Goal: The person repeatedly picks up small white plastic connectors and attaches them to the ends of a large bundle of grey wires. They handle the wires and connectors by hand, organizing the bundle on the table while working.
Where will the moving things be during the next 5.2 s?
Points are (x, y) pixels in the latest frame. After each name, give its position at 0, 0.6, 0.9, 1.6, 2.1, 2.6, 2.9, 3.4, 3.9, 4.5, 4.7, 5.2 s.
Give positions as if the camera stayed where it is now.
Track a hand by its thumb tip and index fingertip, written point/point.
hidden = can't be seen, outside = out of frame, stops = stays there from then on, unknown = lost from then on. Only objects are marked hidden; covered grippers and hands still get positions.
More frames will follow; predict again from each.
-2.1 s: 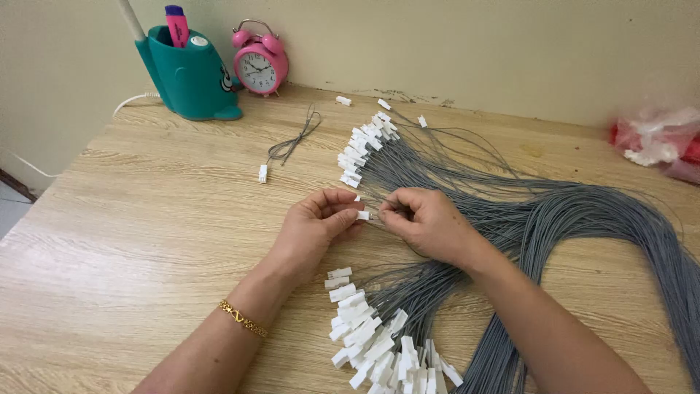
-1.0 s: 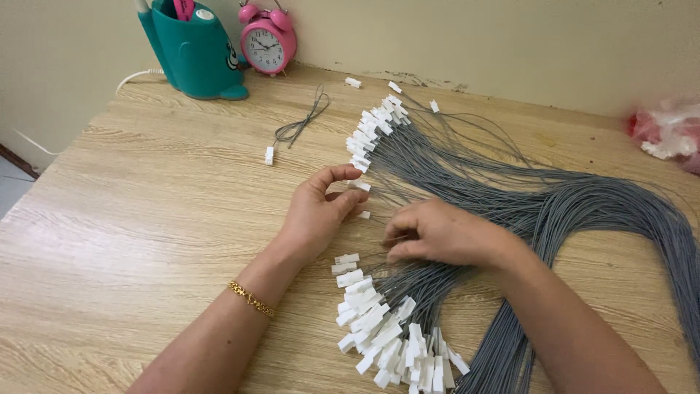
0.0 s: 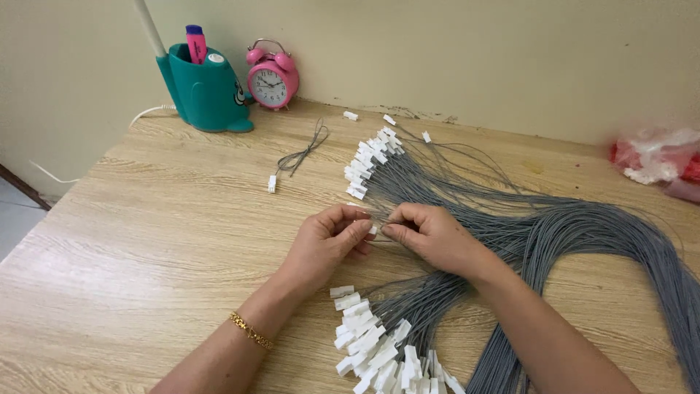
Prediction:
white connector with grey wires: (372, 230) (370, 231) (369, 228) (363, 222) (362, 221) (366, 221) (368, 223) (370, 227) (345, 294) stops
left hand: (367, 222)/(370, 216) (370, 222)/(369, 221) (365, 218)/(370, 218) (353, 215)/(363, 209) (351, 216)/(363, 211) (353, 216)/(363, 211) (360, 219)/(368, 214) (362, 222)/(370, 217) (351, 220)/(357, 207) (354, 213)/(363, 216) (351, 214)/(359, 211) (351, 208)/(361, 220)
right hand: (385, 226)/(386, 233) (386, 224)/(383, 226) (395, 206)/(389, 215) (397, 220)/(394, 225) (404, 219)/(405, 231) (398, 223)/(398, 232) (391, 226)/(389, 227) (385, 227)/(383, 229) (383, 292)/(380, 287) (385, 233)/(387, 237) (388, 218)/(383, 229) (390, 225)/(384, 228)

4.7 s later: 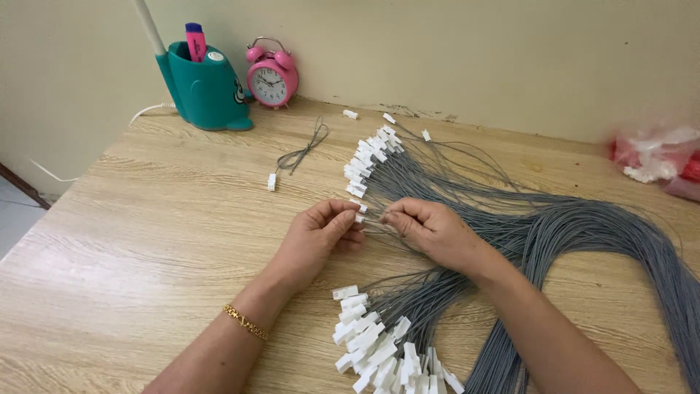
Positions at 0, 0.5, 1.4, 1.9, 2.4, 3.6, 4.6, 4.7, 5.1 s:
left hand: (351, 212)/(359, 209) (351, 206)/(361, 218) (358, 207)/(363, 221) (359, 208)/(363, 222) (353, 204)/(355, 210) (361, 225)/(367, 219) stops
right hand: (388, 216)/(383, 227) (389, 223)/(383, 226) (378, 224)/(375, 224) (376, 227)/(379, 231) (377, 222)/(378, 216) (430, 257)/(434, 251) (540, 347)/(514, 339) (559, 332)/(525, 317) (561, 272)/(544, 265)

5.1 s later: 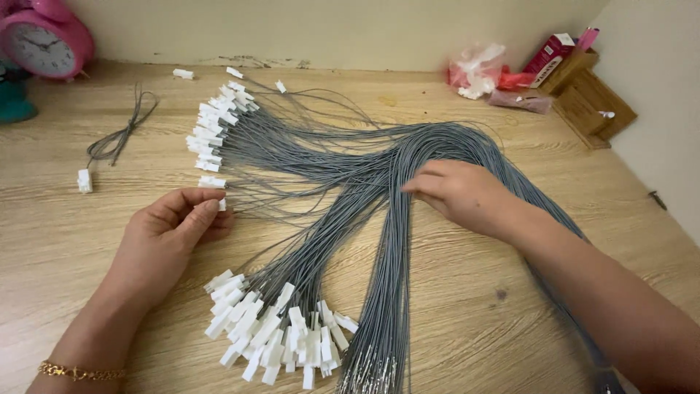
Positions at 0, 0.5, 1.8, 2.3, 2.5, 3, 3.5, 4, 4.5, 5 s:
white connector with grey wires: (221, 205) (220, 204) (218, 206) (204, 205) (208, 205) (201, 202) (197, 200) (197, 200) (198, 198) (204, 198)
small bunch of grey wires with metal tips: (402, 213) (399, 206) (340, 188) (290, 181) (277, 185) (264, 169) (273, 182) (274, 178) (271, 179) (268, 182)
left hand: (214, 204)/(224, 197) (213, 206)/(223, 199) (221, 203)/(229, 192) (217, 196)/(224, 187) (220, 196)/(226, 193) (211, 196)/(222, 187) (201, 197)/(221, 189) stops
right hand: (417, 193)/(403, 191) (399, 197)/(397, 200) (316, 189)/(318, 198) (276, 189)/(276, 192) (263, 196)/(264, 195) (242, 183)/(242, 183) (257, 192)/(256, 195) (262, 187)/(268, 198) (262, 187)/(265, 199) (255, 191)/(260, 201)

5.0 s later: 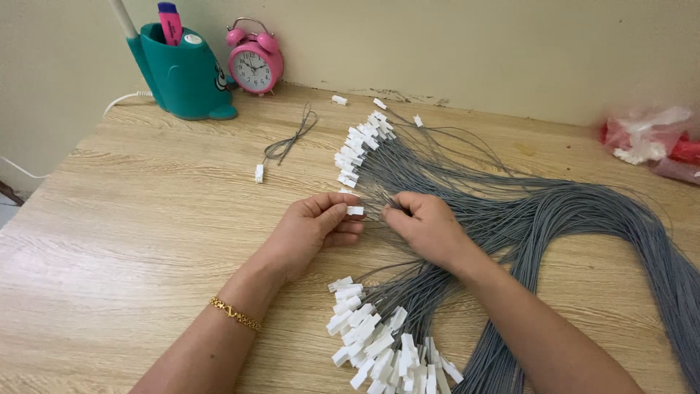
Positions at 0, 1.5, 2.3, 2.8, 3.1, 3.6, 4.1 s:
white connector with grey wires: (354, 210) (359, 213) (345, 289) stops
white connector with grey wires: hidden hidden (353, 212) (342, 237) (348, 211) (353, 213) (353, 217)
small bunch of grey wires with metal tips: (400, 207) (393, 212) (387, 260) (391, 229) (401, 212) (391, 211) (393, 211)
right hand: (386, 212)/(386, 221) (378, 213)/(377, 218) (377, 276)/(376, 270) (377, 236)/(387, 240) (385, 212)/(392, 226) (380, 208)/(378, 220) (380, 207)/(378, 217)

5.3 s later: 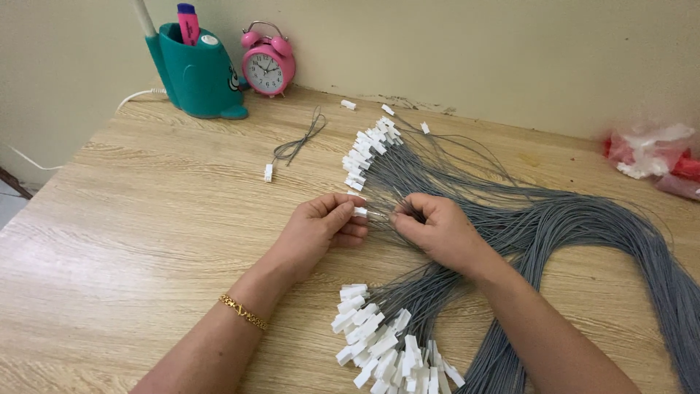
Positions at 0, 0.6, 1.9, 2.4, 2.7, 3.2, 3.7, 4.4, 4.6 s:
white connector with grey wires: (360, 211) (362, 214) (371, 220) (347, 283) stops
small bunch of grey wires with metal tips: (411, 211) (409, 214) (399, 208) (397, 264) (410, 219) (404, 212) (402, 217) (410, 210) (411, 210)
right hand: (396, 219)/(394, 224) (390, 222)/(391, 227) (386, 213)/(388, 220) (386, 283)/(384, 280) (393, 225)/(389, 230) (391, 214)/(388, 223) (383, 221)/(382, 227) (391, 218)/(391, 220) (391, 218)/(392, 221)

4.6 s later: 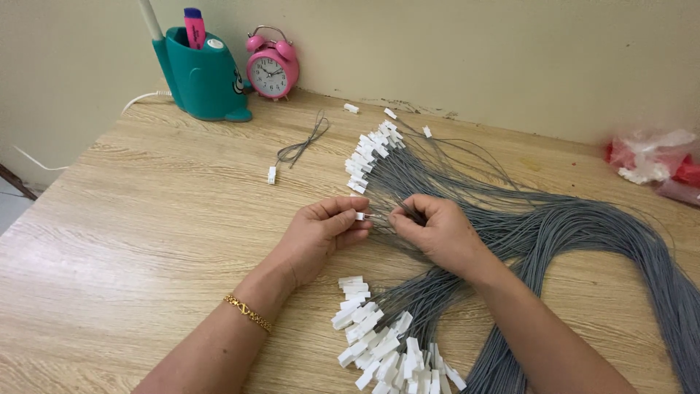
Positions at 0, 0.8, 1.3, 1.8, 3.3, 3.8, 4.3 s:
white connector with grey wires: (359, 217) (366, 220) (365, 220) (365, 221) (353, 287) stops
small bunch of grey wires with metal tips: (413, 213) (406, 218) (408, 216) (403, 219) (392, 268) (406, 227) (403, 226)
left hand: (354, 214)/(365, 203) (362, 218)/(369, 206) (361, 216)/(369, 205) (360, 216)/(369, 208) (357, 214)/(363, 195) (364, 217)/(370, 217) (364, 218)/(367, 211)
right hand: (394, 221)/(394, 224) (384, 225)/(388, 224) (388, 225)/(390, 225) (385, 223)/(389, 225) (379, 283)/(384, 277) (389, 231)/(393, 234) (387, 224)/(386, 234)

